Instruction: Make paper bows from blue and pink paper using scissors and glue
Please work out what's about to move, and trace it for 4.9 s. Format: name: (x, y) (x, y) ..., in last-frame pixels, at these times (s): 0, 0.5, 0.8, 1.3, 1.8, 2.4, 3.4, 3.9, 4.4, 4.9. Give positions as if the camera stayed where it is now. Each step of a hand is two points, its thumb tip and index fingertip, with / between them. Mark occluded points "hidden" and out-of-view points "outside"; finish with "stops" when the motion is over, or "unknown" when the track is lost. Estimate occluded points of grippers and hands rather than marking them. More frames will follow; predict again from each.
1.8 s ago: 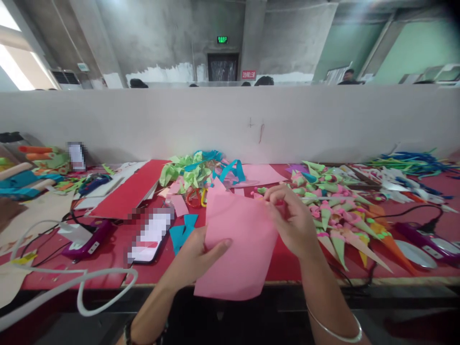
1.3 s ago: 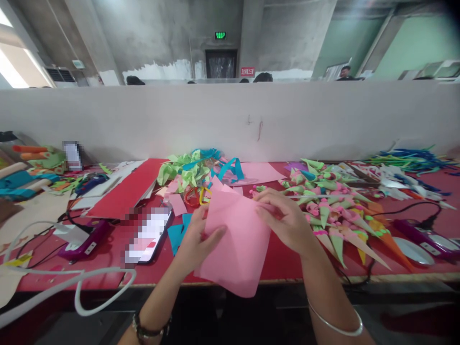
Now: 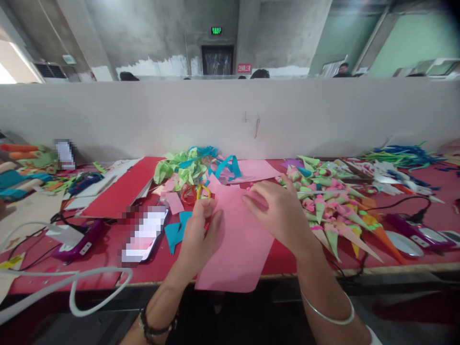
pink paper sheet: (236, 241) (236, 243) (236, 244) (237, 249) (241, 243) (241, 240) (236, 268) (237, 272) (235, 261) (237, 255)
left hand: (219, 212)/(218, 207) (221, 210)/(224, 204) (219, 206)/(215, 223) (221, 202)/(219, 219) (225, 201)/(220, 219) (220, 219)/(216, 235) unknown
right hand: (246, 198)/(250, 202) (235, 191)/(232, 196) (234, 194)/(226, 196) (235, 193)/(225, 194) (233, 195)/(235, 196) (251, 189)/(256, 205) (238, 210)/(245, 225) (233, 213)/(233, 218) (254, 219)/(253, 206) (258, 220)/(253, 223)

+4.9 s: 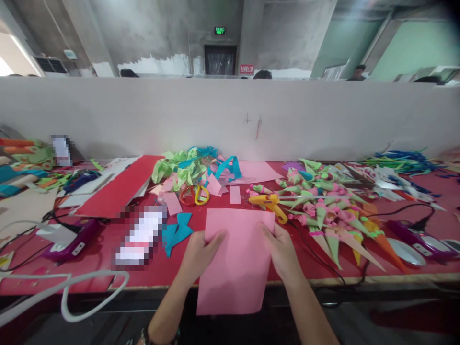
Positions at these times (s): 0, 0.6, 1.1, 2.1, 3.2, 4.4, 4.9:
pink paper sheet: (236, 261) (224, 290) (235, 266) (230, 241) stops
left hand: (223, 232)/(216, 249) (232, 245)/(216, 256) (222, 237)/(218, 234) (220, 217)/(219, 218) (232, 252)/(242, 244) (170, 289)/(205, 275) (181, 284)/(202, 275)
right hand: (258, 224)/(252, 227) (246, 239)/(245, 239) (261, 228)/(269, 241) (239, 258)/(233, 240) (244, 281)/(235, 256) (214, 290)/(206, 269) (247, 272)/(243, 262)

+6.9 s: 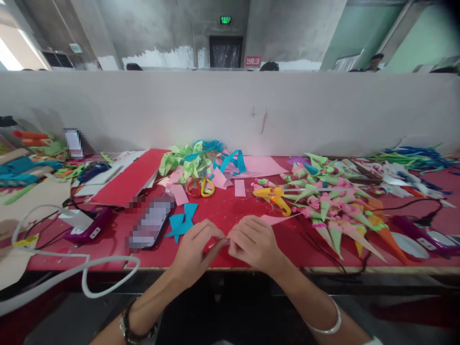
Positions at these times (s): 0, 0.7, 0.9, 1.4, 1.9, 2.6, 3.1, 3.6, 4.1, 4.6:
pink paper sheet: (252, 226) (241, 228) (237, 218) (236, 216) (236, 232) (252, 243) (251, 230) (250, 234) (236, 233) (232, 231)
left hand: (222, 238)/(224, 244) (201, 208)/(197, 212) (196, 204)/(193, 209) (201, 209)/(203, 207) (242, 202)/(238, 206) (213, 203)/(213, 197) (225, 218)/(220, 219) (238, 217)/(233, 219) (216, 216)/(215, 218) (215, 214)/(216, 217)
right hand: (234, 236)/(231, 243) (295, 209)/(292, 216) (308, 202)/(304, 207) (264, 203)/(261, 210) (252, 207)/(255, 219) (271, 218)/(271, 227) (267, 208)/(265, 215) (250, 212)/(249, 221) (292, 200)/(291, 209) (264, 213)/(256, 205)

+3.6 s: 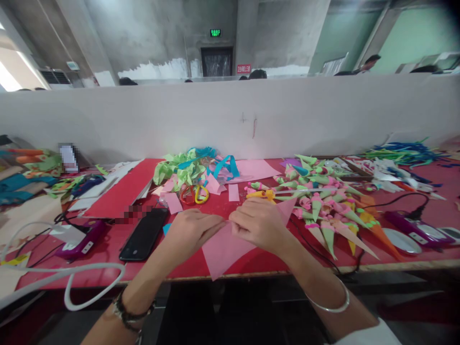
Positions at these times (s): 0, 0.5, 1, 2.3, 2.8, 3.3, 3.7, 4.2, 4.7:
pink paper sheet: (237, 240) (224, 239) (219, 238) (229, 249) (228, 252) (224, 243) (221, 235) (223, 230) (224, 223)
left hand: (223, 224)/(221, 226) (203, 224)/(203, 226) (201, 222)/(204, 225) (180, 213)/(192, 209) (209, 229)/(204, 240) unknown
right hand: (237, 217)/(236, 227) (279, 203)/(278, 212) (250, 219)/(243, 210) (243, 221)/(246, 230) (221, 225)/(221, 233) (275, 208)/(274, 216) (244, 215)/(240, 219) (246, 207)/(243, 211) (216, 245)/(225, 213)

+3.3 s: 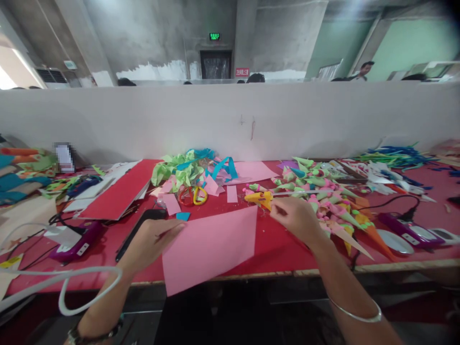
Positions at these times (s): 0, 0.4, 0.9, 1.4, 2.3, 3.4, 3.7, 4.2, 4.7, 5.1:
pink paper sheet: (223, 243) (221, 236) (223, 231) (224, 224) (223, 221) (213, 224) (211, 235) (221, 240) (219, 246) (219, 248)
right hand: (273, 209)/(273, 217) (244, 216)/(240, 220) (245, 208)/(242, 212) (216, 246)/(225, 214) (219, 255)/(225, 219) (272, 199)/(264, 197) (257, 199)/(249, 196) (258, 197)/(251, 191) (257, 203)/(252, 201) (255, 206)/(252, 209)

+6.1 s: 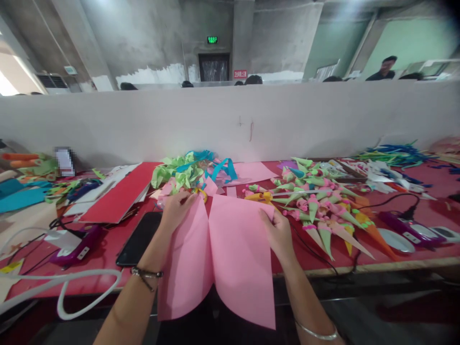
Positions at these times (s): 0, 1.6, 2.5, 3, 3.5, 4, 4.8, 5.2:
pink paper sheet: (216, 257) (268, 225) (291, 219) (262, 214) (227, 232) (222, 231) (234, 238) (235, 236)
pink paper half sheet: hidden (184, 234) (178, 188) (181, 177) stops
left hand: (195, 195)/(189, 205) (163, 217)/(164, 220) (156, 190)/(154, 196) (197, 209)/(205, 207) (208, 226)/(209, 225) (219, 223)/(220, 226) (228, 253)/(232, 264) (231, 251)/(232, 259)
right hand: (260, 211)/(257, 210) (292, 207)/(290, 204) (313, 215)/(310, 213) (293, 214)/(289, 209) (260, 237)/(253, 222) (241, 259)/(238, 224) (240, 218)/(238, 216) (240, 216)/(238, 214)

